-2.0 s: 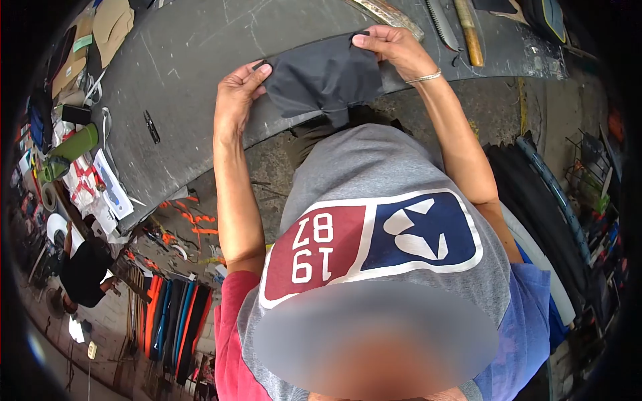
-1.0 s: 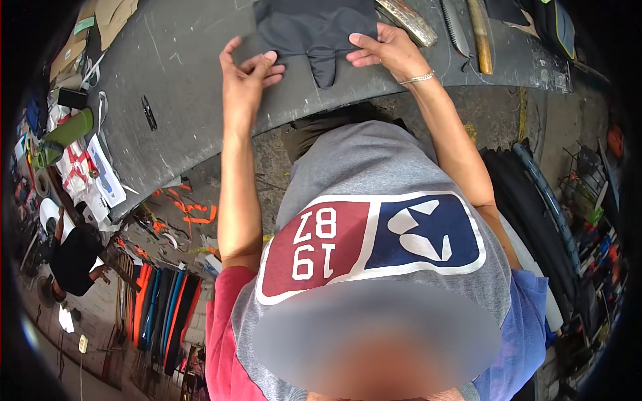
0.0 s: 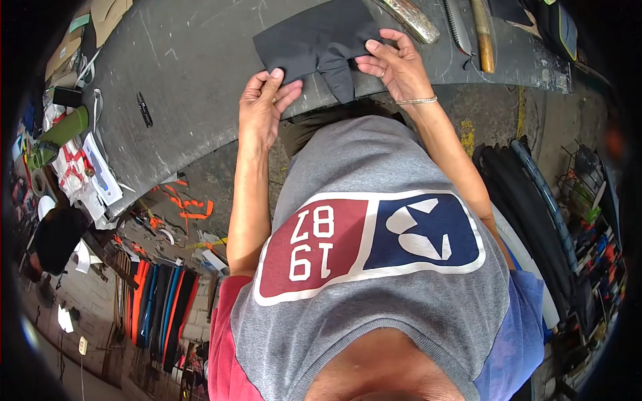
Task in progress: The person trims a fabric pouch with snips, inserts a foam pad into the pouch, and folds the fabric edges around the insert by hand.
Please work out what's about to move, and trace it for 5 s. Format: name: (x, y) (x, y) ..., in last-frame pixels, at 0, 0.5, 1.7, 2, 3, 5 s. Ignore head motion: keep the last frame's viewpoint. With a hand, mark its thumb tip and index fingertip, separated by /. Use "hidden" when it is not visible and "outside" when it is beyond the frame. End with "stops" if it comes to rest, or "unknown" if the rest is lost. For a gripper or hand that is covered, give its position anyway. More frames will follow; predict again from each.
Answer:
dark gray fabric pouch with tab: (319, 42) (325, 49) (313, 44) (318, 41) (328, 44) (332, 46)
left hand: (278, 73)/(278, 77) (283, 82)/(278, 88) (297, 45)/(290, 25) (310, 42)/(299, 17) (314, 42)/(309, 11) unknown
right hand: (376, 42)/(378, 38) (373, 54)/(393, 63) (314, 51)/(311, 16) (323, 46)/(322, 10) (347, 125)/(348, 121) (339, 99)/(342, 111)

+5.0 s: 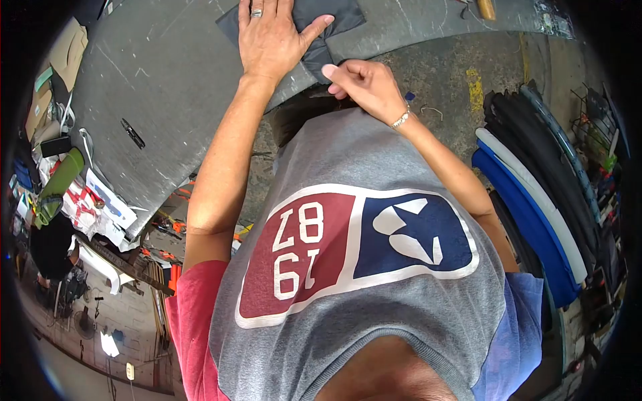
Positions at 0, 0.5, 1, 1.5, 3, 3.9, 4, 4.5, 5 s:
dark gray fabric pouch with tab: (306, 18) (303, 16) (305, 18) (289, 24) (288, 30) outside outside outside hidden
right hand: (328, 72)/(335, 85) (328, 72)/(346, 88) outside (285, 20)/outside (304, 11)/outside (422, 0)/(421, 6) outside outside unknown

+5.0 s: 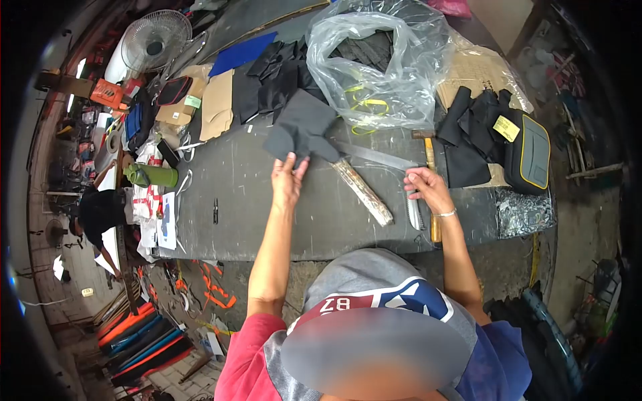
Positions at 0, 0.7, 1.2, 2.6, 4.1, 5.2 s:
dark gray fabric pouch with frayed seams: (455, 115) (455, 115) (457, 119) (246, 214) (258, 223) (258, 223)
silver utility knife: (413, 209) (413, 209) (413, 209) (410, 203) (262, 237) (262, 236)
left hand: (293, 154)/(291, 145) (334, 161)/(317, 144) (333, 178)/(320, 163) (240, 209)/(239, 204) (254, 231)/(250, 212) (254, 231)/(250, 211)
right hand: (411, 175)/(406, 173) (454, 176)/(452, 172) (455, 141)/(457, 137) (409, 210)/(422, 196) (267, 238)/(276, 234) (270, 238)/(277, 234)

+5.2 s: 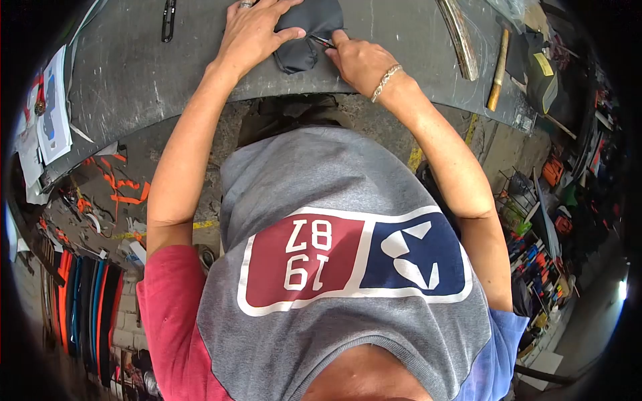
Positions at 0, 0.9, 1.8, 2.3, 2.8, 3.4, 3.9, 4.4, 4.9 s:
dark gray fabric pouch with frayed seams: (306, 22) (277, 19) (278, 20) (278, 20) (276, 19) (273, 12) (274, 20) (283, 30) (272, 58)
silver utility knife: (332, 45) (315, 50) (309, 44) (307, 43) (306, 41) (395, 46) (447, 59) stops
left hand: (299, 35)/outside (276, 24)/outside (279, 24)/outside (279, 24)/outside (279, 24)/outside (265, 17)/outside (267, 29)/(256, 8) (274, 28)/(265, 8) (269, 32)/(263, 12)
right hand: (330, 52)/(341, 47) (314, 59)/(330, 58) (310, 53)/(323, 50) (310, 52)/(325, 50) (305, 47)/(321, 43) (385, 53)/(398, 44) (388, 361)/(355, 391) (409, 341)/(398, 345) (431, 334)/(423, 340)

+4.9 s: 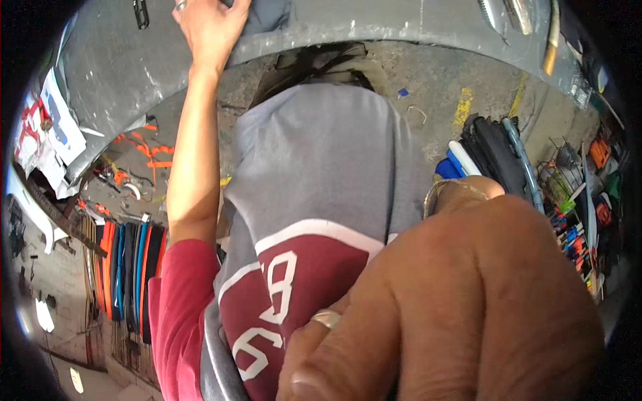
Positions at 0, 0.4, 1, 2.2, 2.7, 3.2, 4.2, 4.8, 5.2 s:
dark gray fabric pouch with frayed seams: (263, 12) outside outside outside outside outside outside outside outside
left hand: outside outside outside outside outside outside outside outside (348, 12)/outside
right hand: (418, 379)/(406, 386) (371, 383)/(357, 388) (358, 367)/(343, 375) (292, 128)/(254, 121) (350, 396)/outside outside (305, 4)/(298, 1) (361, 2)/outside (334, 14)/(363, 5)

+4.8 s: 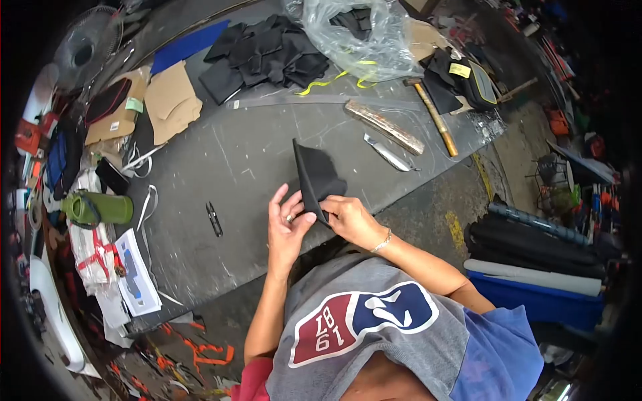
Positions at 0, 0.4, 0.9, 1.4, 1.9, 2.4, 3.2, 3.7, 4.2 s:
dark gray fabric pouch with frayed seams: (317, 180) (341, 187) (341, 195) (343, 209) (313, 192) (307, 169) (337, 227) (339, 227) (333, 219)
left hand: (310, 211)/(287, 186) (325, 223)/(308, 198) (324, 219)/(316, 203) (306, 214)/(301, 191) (285, 203)/(283, 191) (299, 181)/(307, 187) (337, 188)/(339, 196) (347, 193)/(351, 201) (337, 196)/(346, 196)
right hand: (328, 217)/(318, 208) (321, 225)/(330, 217) (319, 215)/(321, 218) (319, 220)/(312, 212) (314, 206)/(311, 199) (318, 182)/(316, 187) (350, 224)/(338, 219) (348, 225)/(333, 218) (371, 211)/(331, 198)

